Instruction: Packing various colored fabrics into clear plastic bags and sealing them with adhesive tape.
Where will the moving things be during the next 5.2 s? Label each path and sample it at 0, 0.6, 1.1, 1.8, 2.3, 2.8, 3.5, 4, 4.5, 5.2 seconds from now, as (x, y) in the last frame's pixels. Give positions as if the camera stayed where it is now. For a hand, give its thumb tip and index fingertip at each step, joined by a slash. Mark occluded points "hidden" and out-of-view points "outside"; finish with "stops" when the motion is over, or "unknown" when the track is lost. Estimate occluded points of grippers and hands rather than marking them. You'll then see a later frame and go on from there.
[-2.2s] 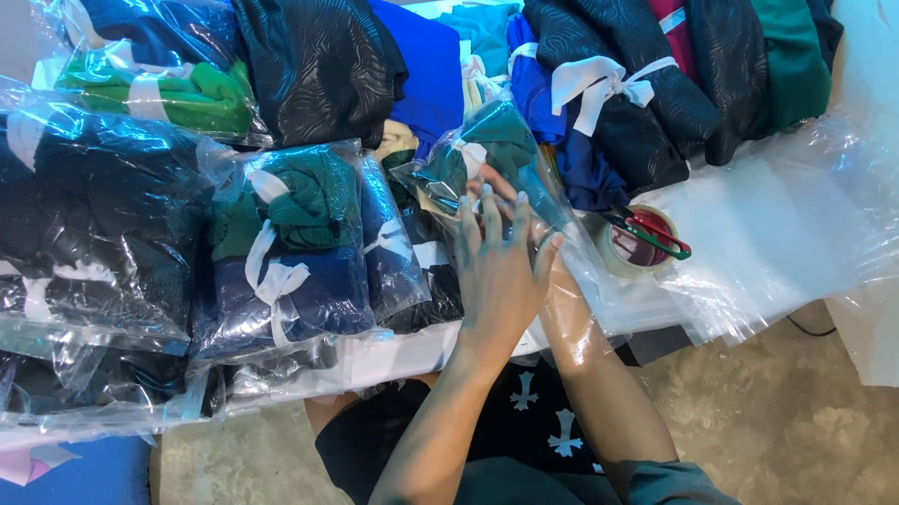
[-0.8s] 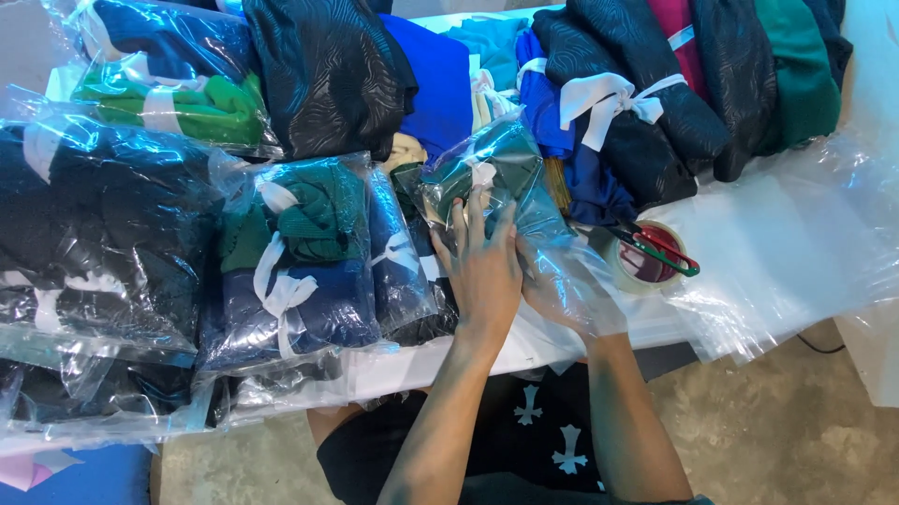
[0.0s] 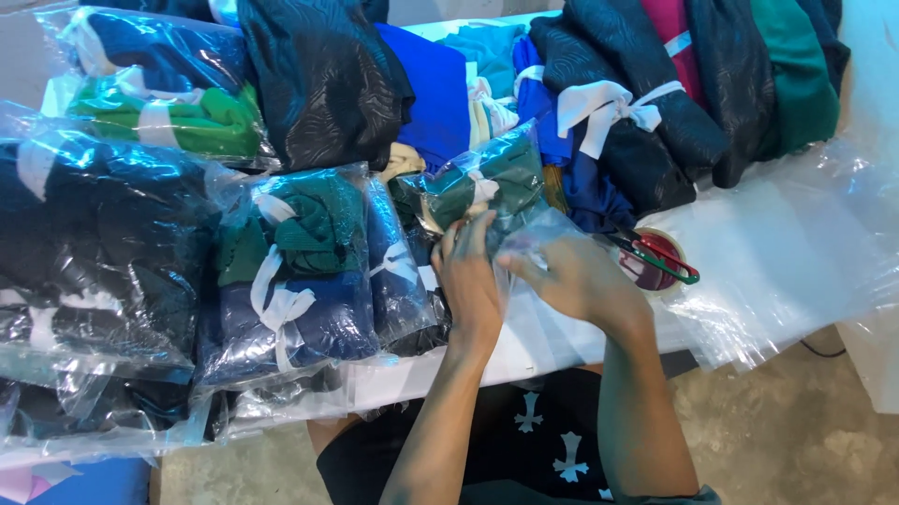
dark green fabric bundle with white tie: (483, 189) (486, 189) (485, 208) (471, 234) (461, 253) (461, 253) hidden hidden hidden hidden
clear plastic bag: (506, 224) (508, 232) (506, 246) (532, 291) (532, 291) (532, 291) (532, 291) (532, 291) (532, 291) (539, 321)
royal blue fabric bundle with white tie: (538, 98) (538, 98) (538, 98) (538, 98) (537, 92) (537, 91) (548, 115) (515, 211) (496, 220) (551, 206)
left hand: (496, 238)/(497, 217) (495, 232)/(477, 201) (493, 247)/(457, 198) (509, 193)/(506, 154) (529, 135)/(522, 115) (538, 139)/(542, 111) (527, 168)/(516, 141) (513, 219)/(495, 186) (503, 215)/(473, 193) (525, 287)/(515, 226)
right hand: (509, 261)/(515, 249) (517, 237)/(497, 231) (494, 212)/(479, 187) (536, 158)/(514, 139) (541, 129)/(549, 123) (548, 127)/(538, 135) (538, 122)/(540, 121) (543, 234)/(531, 211) (512, 213)/(523, 178) (554, 187)/(568, 153)

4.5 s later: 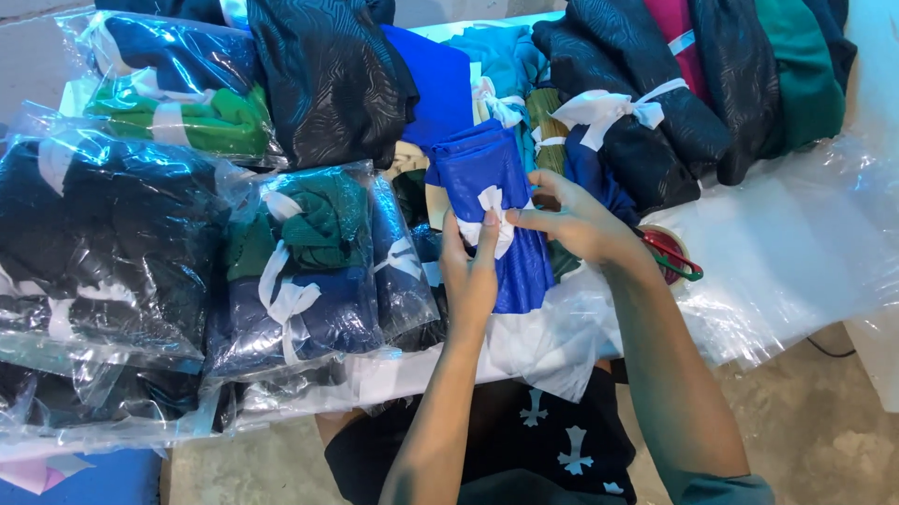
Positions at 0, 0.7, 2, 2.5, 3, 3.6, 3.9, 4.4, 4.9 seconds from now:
dark green fabric bundle with white tie: hidden hidden (495, 171) (476, 169) (473, 166) (491, 168) stops
clear plastic bag: (541, 330) (538, 315) (491, 184) (479, 146) (480, 146) (483, 168) (486, 166) (488, 171) (491, 165)
royal blue fabric bundle with white tie: (492, 217) (548, 204) (561, 185) (542, 196) (534, 190) (545, 208) (559, 213) (567, 221) (570, 263)
left hand: (498, 212)/(470, 192) (523, 285)/(513, 224) (490, 219)/(471, 141) (495, 219)/(495, 168) (518, 199)/(499, 173) (521, 263)/(527, 252) (527, 287)/(535, 262) (520, 289)/(528, 265) (507, 243)/(511, 252)
right hand: (508, 210)/(520, 177) (551, 185)/(565, 151) (565, 183)/(578, 132) (544, 200)/(549, 171) (523, 196)/(547, 158) (550, 188)/(555, 172) (569, 180)/(576, 165) (576, 190)/(578, 172) (593, 252)/(574, 207)

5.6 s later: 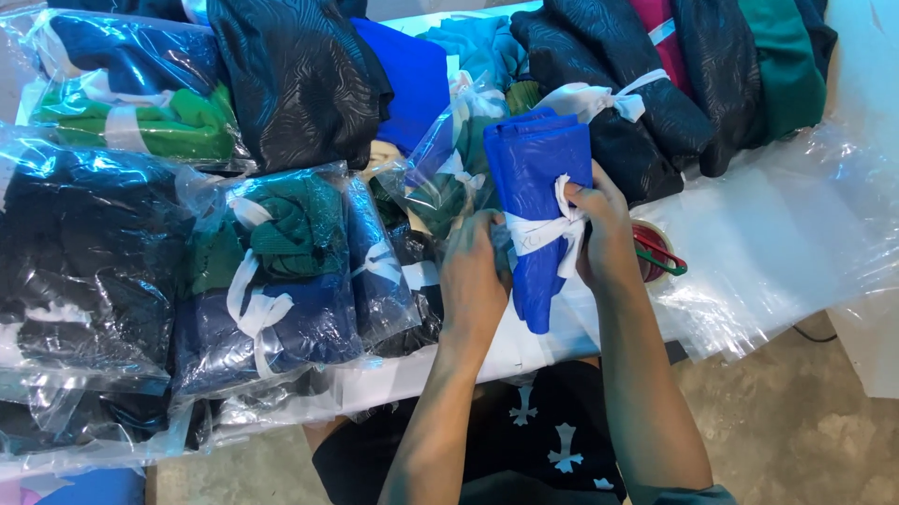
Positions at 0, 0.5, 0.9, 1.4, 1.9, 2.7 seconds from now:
royal blue fabric bundle with white tie: (539, 213) (526, 238) (534, 254) (542, 280) (546, 288) (528, 264)
left hand: (504, 261)/(492, 212) (479, 220)/(469, 209) (475, 213)/(479, 205) (486, 215)/(480, 206) (491, 207)/(487, 199) (491, 226)/(498, 211)
right hand: (566, 184)/(557, 148) (533, 197)/(526, 195) (549, 227)/(529, 213) (540, 249)/(511, 242) (549, 262)/(523, 238) (523, 228)/(529, 196)

